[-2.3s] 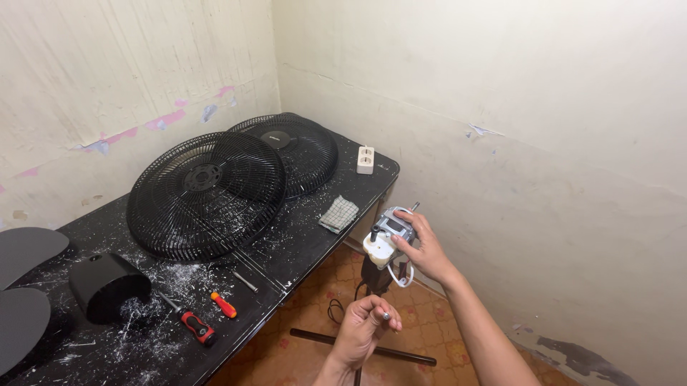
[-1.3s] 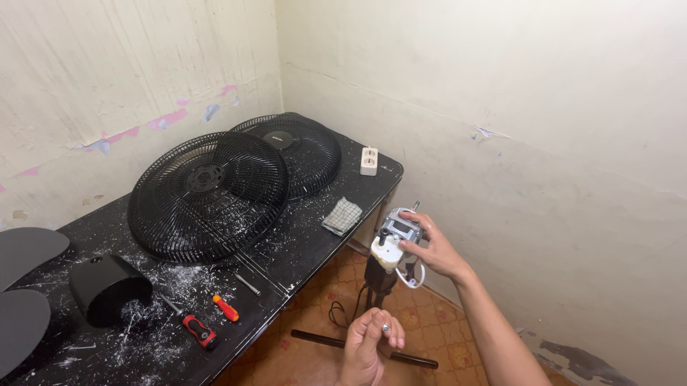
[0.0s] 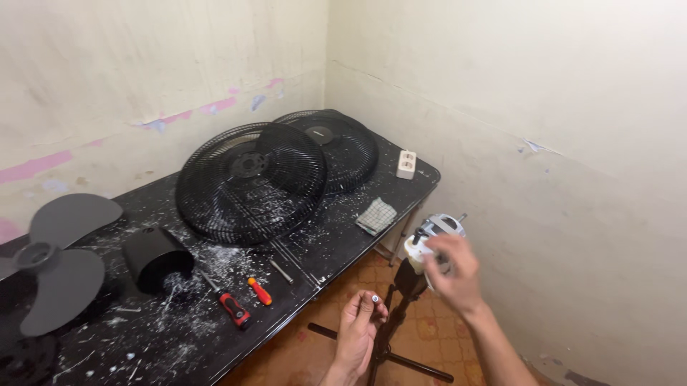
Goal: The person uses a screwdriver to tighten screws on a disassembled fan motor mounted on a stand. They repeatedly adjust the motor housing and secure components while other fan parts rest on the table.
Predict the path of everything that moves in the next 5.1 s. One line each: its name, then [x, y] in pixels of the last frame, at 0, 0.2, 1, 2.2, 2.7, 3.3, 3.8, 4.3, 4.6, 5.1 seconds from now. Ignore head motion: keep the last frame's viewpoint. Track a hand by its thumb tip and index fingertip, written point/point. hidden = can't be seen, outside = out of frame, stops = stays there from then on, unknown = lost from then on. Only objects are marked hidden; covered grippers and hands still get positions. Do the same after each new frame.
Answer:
small silver screw: [375, 299] [361, 304] [215, 357] [189, 343] [229, 339] [244, 334] [247, 333] [262, 334] [292, 327] [361, 315]
left hand: [366, 295]/[374, 301] [350, 299]/[360, 306] outside/[140, 385] [179, 342]/[189, 337] [217, 335]/[228, 334] [232, 331]/[243, 330] [174, 347]/[170, 345] [169, 362]/[157, 357] [174, 365]/[152, 351] [318, 323]/[308, 314]
right hand: [423, 254]/[428, 243] [365, 316]/[361, 292] [215, 363]/[215, 357] [189, 346]/[189, 339] [224, 343]/[223, 332] [242, 337]/[242, 327] [250, 335]/[248, 328] [263, 334]/[262, 327] [295, 330]/[293, 323] [362, 318]/[365, 310]

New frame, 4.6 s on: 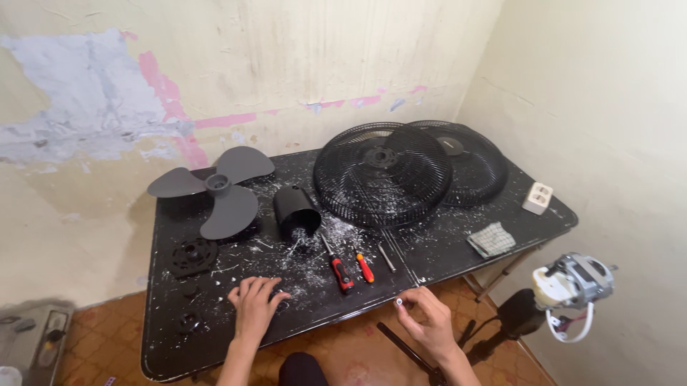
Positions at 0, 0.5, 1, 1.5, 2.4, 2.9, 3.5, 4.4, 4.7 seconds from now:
fan motor on black stand: [572, 281] [572, 281] [572, 281] [572, 281] [557, 278] stops
small silver screw: [399, 302] [465, 319] [521, 337] [536, 332] [536, 304] [537, 301] [541, 299] stops
left hand: [289, 297]/[277, 280] [423, 309]/[415, 297] [520, 343]/[513, 336] [527, 334]/[523, 333] [530, 307]/[527, 304] [534, 305]/[532, 305] [539, 304]/[539, 302] stops
right hand: [400, 306]/[402, 299] [465, 322]/[471, 315] [519, 349]/[525, 341] [548, 345]/[551, 337] [567, 286]/[579, 265] stops

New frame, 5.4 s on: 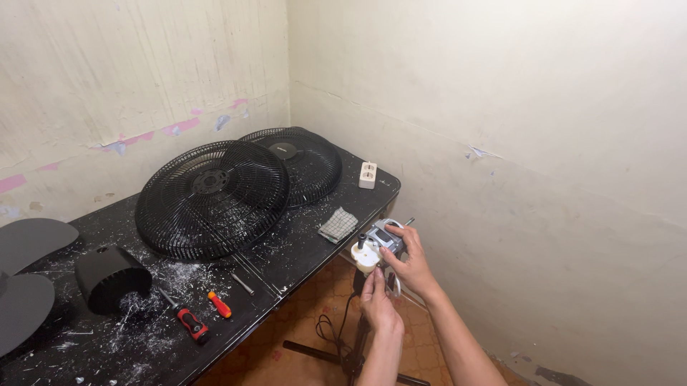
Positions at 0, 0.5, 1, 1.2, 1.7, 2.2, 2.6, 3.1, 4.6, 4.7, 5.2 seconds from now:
red and black screwdriver: [189, 321] [189, 321] [189, 321] [189, 321] [183, 315] [186, 318] [195, 313] [331, 323] [369, 314] stops
left hand: [377, 271]/[379, 266] [372, 276]/[378, 267] [369, 278]/[379, 268] [351, 287]/[355, 277] [197, 308]/[172, 312] [196, 316]/[185, 322] [201, 314]/[190, 306] [334, 317]/[340, 309] [375, 286]/[385, 264] stops
right hand: [383, 250]/[388, 228] [381, 267]/[389, 227] [381, 269]/[391, 226] [380, 269]/[390, 226] [380, 268]/[391, 225] [381, 268]/[390, 224] [382, 267]/[391, 225] [383, 268]/[392, 225] [388, 266]/[395, 224] [389, 266]/[395, 223] [408, 274]/[419, 262]

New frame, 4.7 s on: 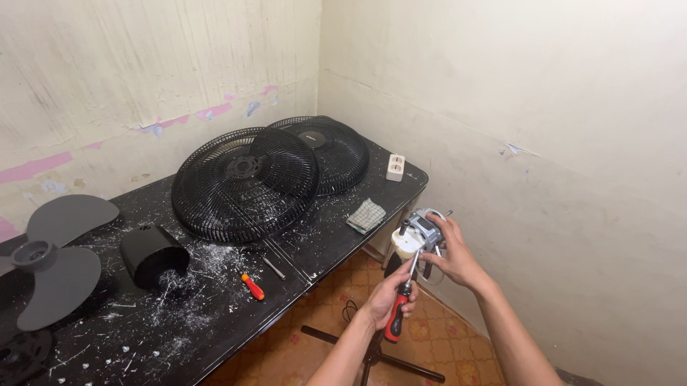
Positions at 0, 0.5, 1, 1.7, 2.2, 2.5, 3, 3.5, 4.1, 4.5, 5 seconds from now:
red and black screwdriver: [400, 303] [399, 302] [401, 305] [418, 306] [419, 305] [417, 303] [419, 304] [425, 306] [444, 312] [452, 305] [449, 303]
left hand: [408, 276]/[417, 255] [407, 273]/[416, 252] [406, 272]/[416, 252] [399, 260]/[418, 253] [402, 258]/[420, 254] [405, 261]/[418, 258] [388, 244]/[399, 214] [405, 243]/[414, 249] [398, 244]/[400, 245] [402, 248]/[398, 240] [435, 275]/[450, 280]
right hand: [421, 258]/[429, 215] [442, 266]/[454, 255] [397, 318]/[414, 311] [416, 320]/[424, 293] [418, 316]/[424, 289] [420, 312]/[424, 290] [418, 313]/[423, 290] [424, 316]/[428, 294] [442, 322]/[445, 299] [447, 312]/[449, 302] [454, 304]/[439, 295]

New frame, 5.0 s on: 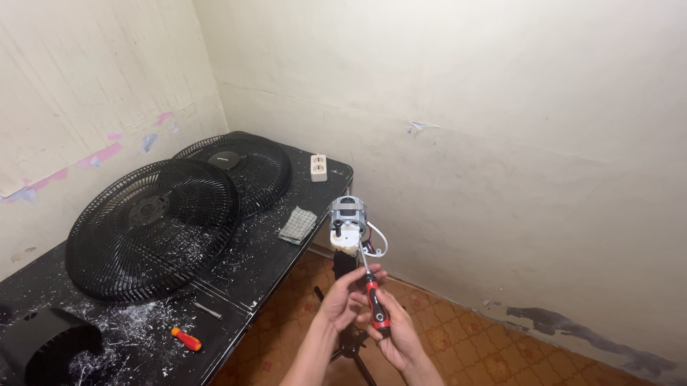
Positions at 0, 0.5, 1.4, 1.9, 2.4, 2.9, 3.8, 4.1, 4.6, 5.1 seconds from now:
red and black screwdriver: [374, 294] [372, 287] [375, 287] [379, 287] [380, 286] [388, 288] [378, 288] [377, 289] [373, 284] [372, 276]
left hand: [361, 268]/[377, 268] [363, 270]/[366, 274] [356, 202]/[348, 200] [357, 204]/[348, 206] [357, 207]/[350, 209] [356, 206]/[348, 209] [345, 201]/[335, 196] [319, 246]/[326, 260] [364, 261]/[376, 269] [326, 198]/[323, 191]
right hand: [383, 291]/[369, 286] [367, 307]/[376, 287] [385, 289]/[366, 283] [375, 293]/[384, 281] [383, 284]/[377, 293] [386, 297]/[394, 285] [384, 284]/[377, 288] [383, 278]/[372, 283] [360, 305]/[379, 276] [370, 307]/[378, 277]

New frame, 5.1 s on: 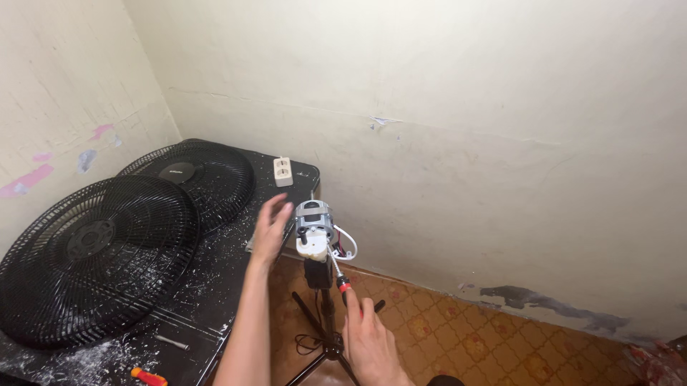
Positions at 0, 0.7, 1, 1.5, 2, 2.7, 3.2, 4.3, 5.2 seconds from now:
red and black screwdriver: [346, 291] [349, 295] [352, 298] [353, 291] [350, 297] [364, 301] [355, 298] [352, 299] [354, 291]
left hand: [289, 209]/[285, 200] [313, 211]/[311, 207] [314, 212]/[310, 208] [314, 212]/[311, 214] [311, 214]/[310, 217] [314, 215]/[312, 218] [312, 214]/[311, 218] [296, 219]/[294, 211] [342, 270]/[349, 278]
right hand: [346, 324]/[352, 291] [350, 305]/[351, 288] [358, 308]/[352, 298] [357, 323]/[355, 288] [345, 308]/[351, 282] [363, 313]/[367, 287] [360, 320]/[355, 292] [362, 293]/[348, 291] [354, 317]/[363, 288]

